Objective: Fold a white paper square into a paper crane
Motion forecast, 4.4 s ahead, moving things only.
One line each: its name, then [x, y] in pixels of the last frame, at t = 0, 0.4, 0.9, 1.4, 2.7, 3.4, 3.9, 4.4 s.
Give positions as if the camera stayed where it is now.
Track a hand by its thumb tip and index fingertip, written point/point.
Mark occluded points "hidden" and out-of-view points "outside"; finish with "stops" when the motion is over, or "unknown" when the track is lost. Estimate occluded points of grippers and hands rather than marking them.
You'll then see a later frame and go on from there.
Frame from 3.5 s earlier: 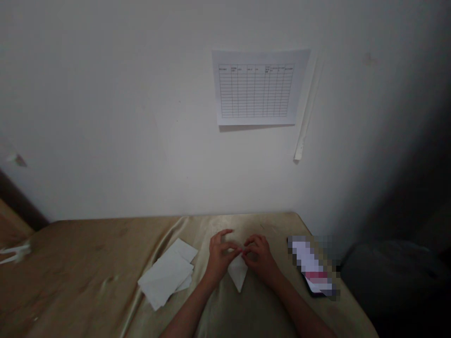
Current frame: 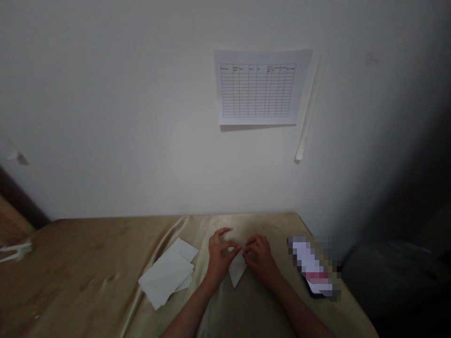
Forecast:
folded white origami paper: [237, 266] [237, 261] [245, 255] [245, 258] stops
left hand: [239, 247]/[238, 246] [235, 243]/[235, 243] [232, 246]/[234, 243] [235, 258]/[237, 253] stops
right hand: [245, 254]/[245, 254] [248, 254]/[245, 254] [256, 249]/[253, 249] [255, 250]/[252, 251] [253, 253]/[251, 253] [249, 255]/[250, 254] [240, 263]/[249, 252] [244, 276]/[249, 253]

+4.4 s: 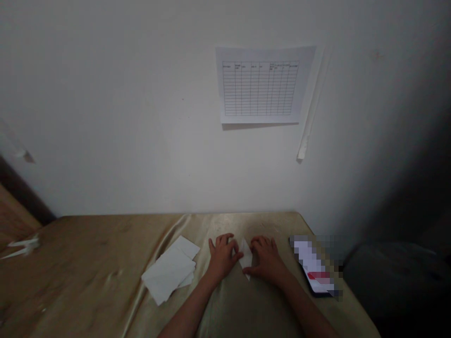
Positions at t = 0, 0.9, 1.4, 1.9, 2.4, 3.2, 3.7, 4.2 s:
folded white origami paper: [245, 257] [245, 261] [245, 264] [246, 271] stops
left hand: [240, 255]/[237, 252] [239, 251]/[239, 251] [240, 251]/[242, 252] [244, 257]/[244, 256] stops
right hand: [245, 274]/[250, 251] [251, 254]/[251, 254] [250, 254]/[250, 254] [251, 249]/[250, 248] [252, 247]/[250, 248] [250, 249]/[250, 249] [248, 251]/[250, 251] [252, 246]/[249, 248]

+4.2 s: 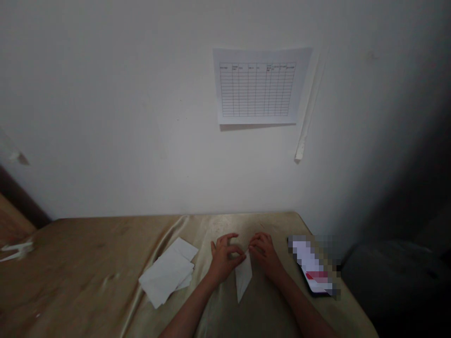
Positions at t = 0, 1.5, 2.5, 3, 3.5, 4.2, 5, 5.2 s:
folded white origami paper: [244, 274] [248, 265] [244, 257] stops
left hand: [243, 258]/[244, 257] [240, 259]/[241, 258] [234, 256]/[236, 254] [236, 258]/[239, 255] [238, 266]/[239, 256] [241, 284]/[239, 256] [239, 268]/[241, 256] [240, 267]/[241, 257]
right hand: [250, 247]/[248, 249] [253, 245]/[253, 245] [251, 252]/[251, 252] [250, 252]/[250, 251] [250, 258]/[248, 252] [248, 276]/[248, 254] [249, 264]/[248, 254] [254, 257]/[251, 256]

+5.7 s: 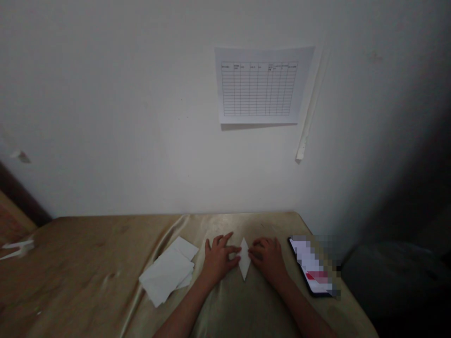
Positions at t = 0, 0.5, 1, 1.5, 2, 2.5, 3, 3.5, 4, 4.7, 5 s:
folded white origami paper: [245, 259] [244, 259] [244, 259] [244, 259] [244, 259] [245, 260] [245, 260] [245, 260] [245, 258] [249, 250] [246, 252]
left hand: [238, 261]/[241, 250] [237, 256]/[242, 246] [238, 257]/[243, 242] [237, 258]/[244, 240] [239, 258]/[244, 236] [237, 253]/[243, 242] [238, 257]/[240, 245] [238, 257]/[240, 247] [237, 250]/[238, 245] [234, 245]/[234, 245] [232, 248]/[232, 249]
right hand: [251, 253]/[249, 252] [251, 256]/[247, 244] [250, 258]/[246, 240] [250, 258]/[245, 239] [252, 256]/[250, 238] [253, 253]/[251, 244] [250, 257]/[249, 249] [249, 266]/[248, 251] [249, 260]/[251, 255] [253, 257]/[253, 254] [256, 253]/[250, 253]

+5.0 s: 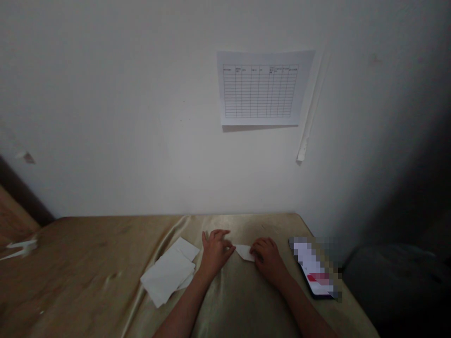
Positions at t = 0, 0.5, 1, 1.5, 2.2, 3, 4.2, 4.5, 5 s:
left hand: [233, 249]/[233, 250] [239, 253]/[239, 248] [243, 260]/[243, 243] [238, 256]/[242, 245] [242, 261]/[243, 256] [241, 263]/[244, 254] [240, 264]/[242, 254] stops

